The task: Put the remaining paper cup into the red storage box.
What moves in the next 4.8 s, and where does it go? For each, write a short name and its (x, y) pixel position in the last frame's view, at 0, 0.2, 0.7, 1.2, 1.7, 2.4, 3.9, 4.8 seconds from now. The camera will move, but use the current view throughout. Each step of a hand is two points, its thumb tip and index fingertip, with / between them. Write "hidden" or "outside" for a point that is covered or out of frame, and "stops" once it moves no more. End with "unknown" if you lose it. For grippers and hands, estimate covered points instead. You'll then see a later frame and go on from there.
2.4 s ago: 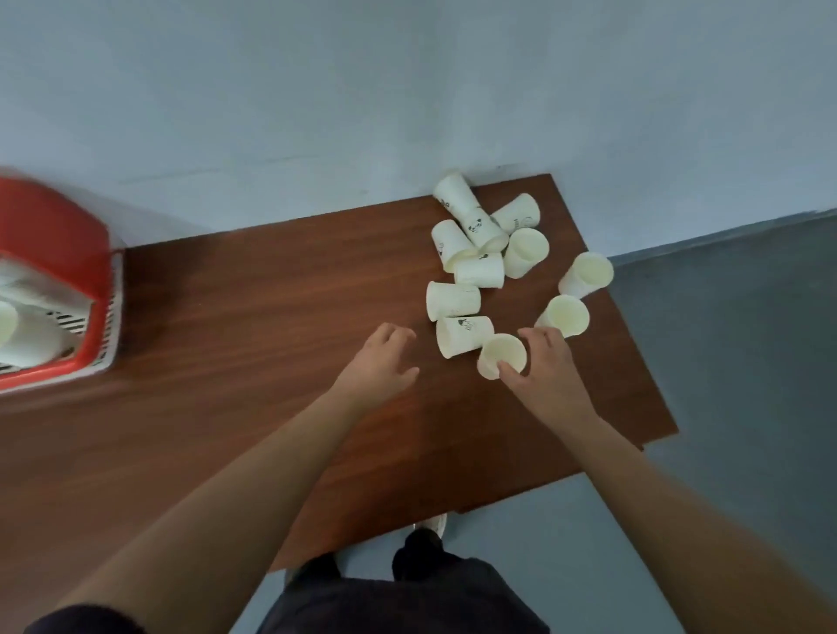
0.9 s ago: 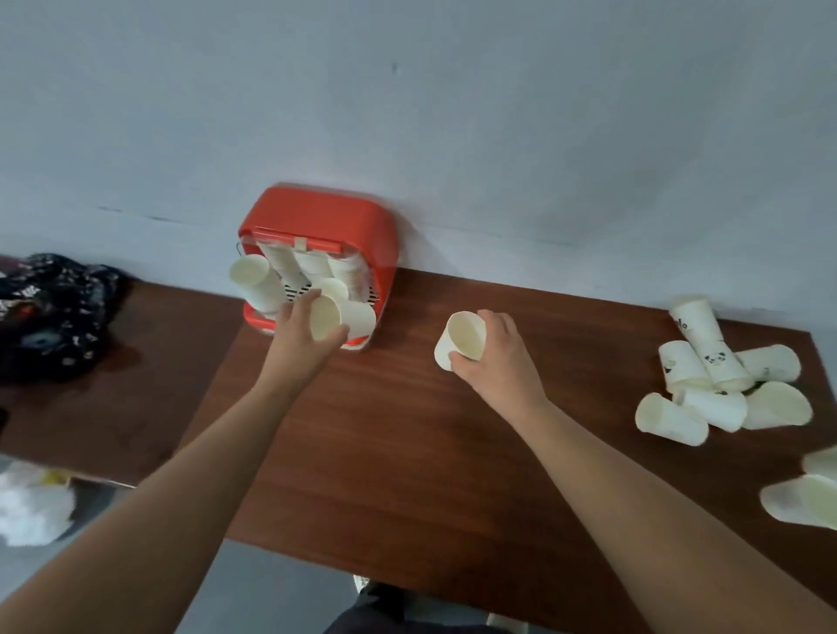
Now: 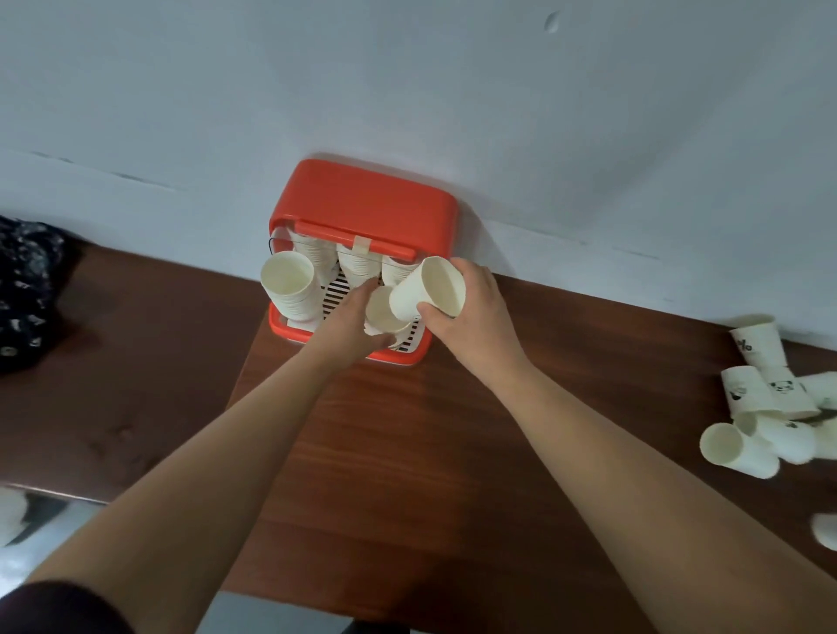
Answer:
white paper cup: (426, 289) (401, 294) (379, 309) (345, 288) stops
stack of white paper cups: (390, 335) (390, 335) (376, 327) (348, 309) stops
white paper cup: (739, 451) (739, 451) (739, 451) (739, 451) (739, 451) (726, 443) (567, 393) (398, 320)
white paper cup: (825, 529) (825, 529) (825, 529) (825, 529) (825, 529) (825, 529) (724, 435) (504, 340)
left hand: (394, 340)/(375, 280) (354, 333)/(345, 305) (306, 315)/(262, 275) (308, 304)/(277, 264) (291, 328)/(267, 306) (635, 434)/(615, 405) (643, 447)/(617, 401) (426, 339)/(397, 303)
right hand: (422, 308)/(446, 262) (394, 315)/(409, 265) (373, 337)/(390, 278) (334, 318)/(360, 269) (340, 334)/(376, 289) (760, 479)/(776, 453) (770, 466)/(788, 422) (504, 352)/(533, 310)

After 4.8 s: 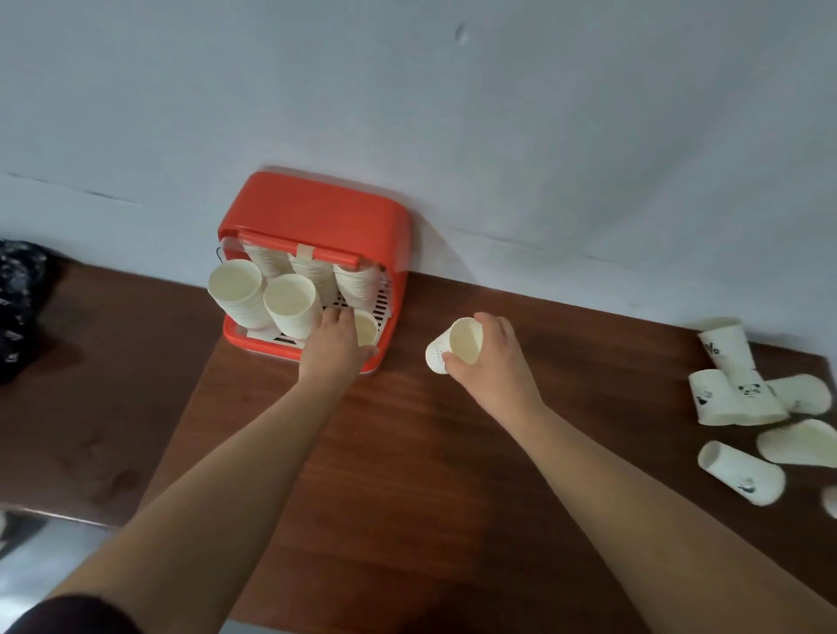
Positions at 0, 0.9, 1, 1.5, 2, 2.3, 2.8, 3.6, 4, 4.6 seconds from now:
white paper cup: (454, 345) (354, 332) (350, 334) (352, 336) (352, 336) hidden hidden hidden hidden hidden
white paper cup with black print: (741, 473) (741, 473) (741, 473) (741, 473) (741, 473) (744, 486) (746, 487) (763, 431) (719, 420) (711, 402)
white paper cup: (829, 501) (829, 501) (829, 501) (829, 501) (829, 501) (829, 501) (815, 485) (739, 422) (694, 413) (687, 395)
white paper cup: (798, 443) (798, 443) (798, 443) (798, 443) (798, 443) (798, 443) (798, 443) (798, 443) (788, 441) (773, 403)
left hand: (376, 345)/(348, 310) (329, 329)/(339, 334) (334, 332)/(339, 329) (354, 387)/(350, 377) (613, 481)/(603, 462) (747, 501)/(749, 469) (786, 526)/(768, 465) (815, 471)/(804, 418) (766, 456)/(751, 406) (753, 439)/(750, 386)
right hand: (446, 356)/(477, 314) (350, 355)/(359, 307) (351, 359)/(355, 306) (452, 390)/(469, 356) (764, 589)/(795, 569) outside outside outside (804, 454)/(833, 428) (819, 410)/(829, 381)

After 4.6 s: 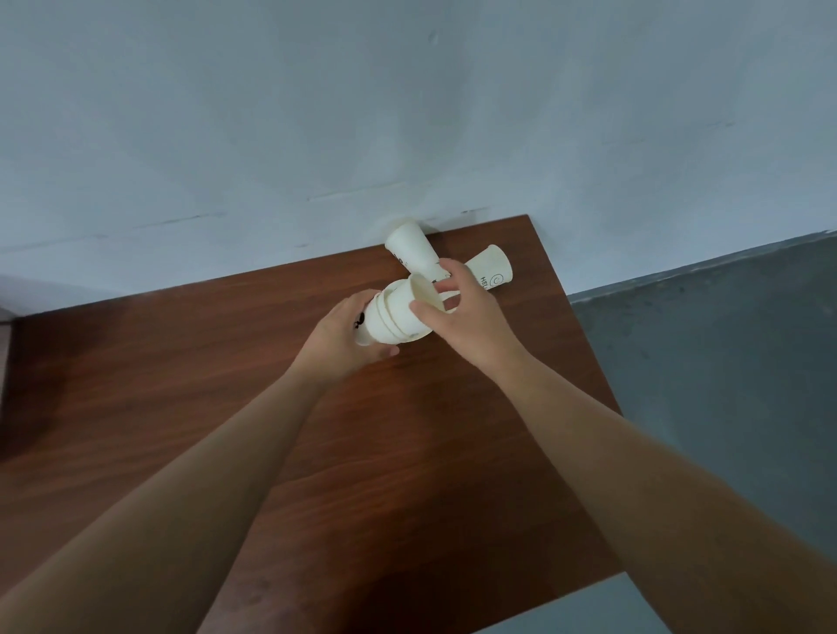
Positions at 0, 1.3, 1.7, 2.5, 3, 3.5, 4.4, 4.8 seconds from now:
white paper cup with black print: (375, 323) (322, 333) (342, 332) (325, 326) (371, 314) (361, 318) (291, 339) (246, 367)
white paper cup: (413, 302) (341, 324) hidden hidden hidden hidden hidden hidden
white paper cup with small picture: hidden (374, 322) (365, 321) (344, 315) hidden hidden hidden hidden
panda print paper cup: (438, 276) (438, 276) (438, 276) (398, 305) (397, 300) (385, 303) hidden hidden
paper cup with smiley print: (488, 268) (488, 268) (488, 268) (488, 268) (488, 268) (466, 266) (316, 318) (268, 349)
paper cup with percent sign: (411, 247) (411, 247) (411, 247) (411, 247) (411, 247) (411, 247) (393, 247) (292, 284)
left hand: (396, 352)/(385, 294) (331, 361)/(321, 305) (355, 360)/(345, 302) (337, 351)/(323, 297) (388, 335)/(371, 288) (382, 336)/(362, 298) (316, 358)/(287, 319) (267, 402)/(235, 350)
right hand: (413, 301)/(437, 258) (378, 325)/(384, 291) (368, 307)/(393, 284) (405, 312)/(421, 288) (443, 256)/(465, 243) (483, 259)/(481, 265) (389, 262)/(412, 235) (278, 294)/(304, 240)

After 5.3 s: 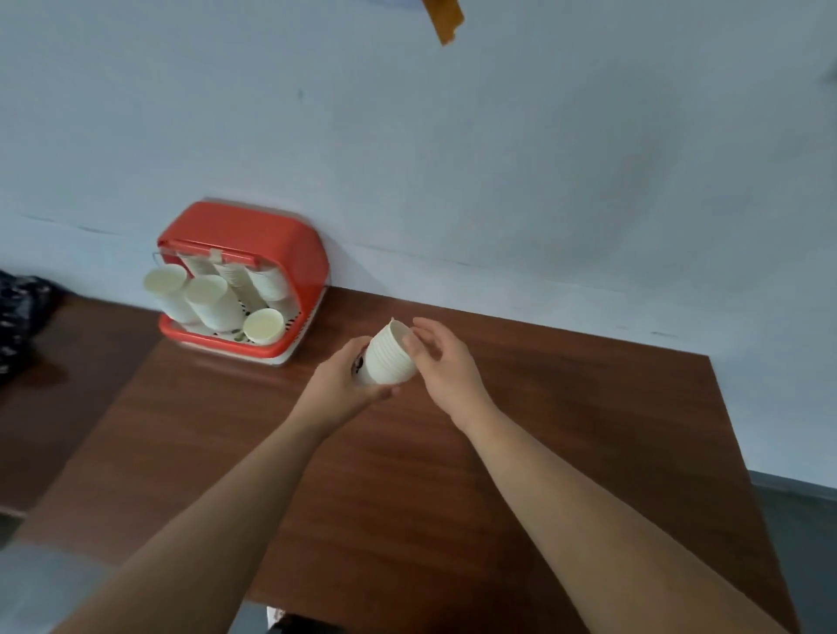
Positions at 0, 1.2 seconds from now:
white paper cup with black print: (374, 363) (241, 325)
paper cup with percent sign: (398, 346) (246, 311)
left hand: (397, 395)/(383, 344) (205, 306)/(210, 272)
right hand: (405, 333)/(410, 321) (239, 334)/(260, 294)

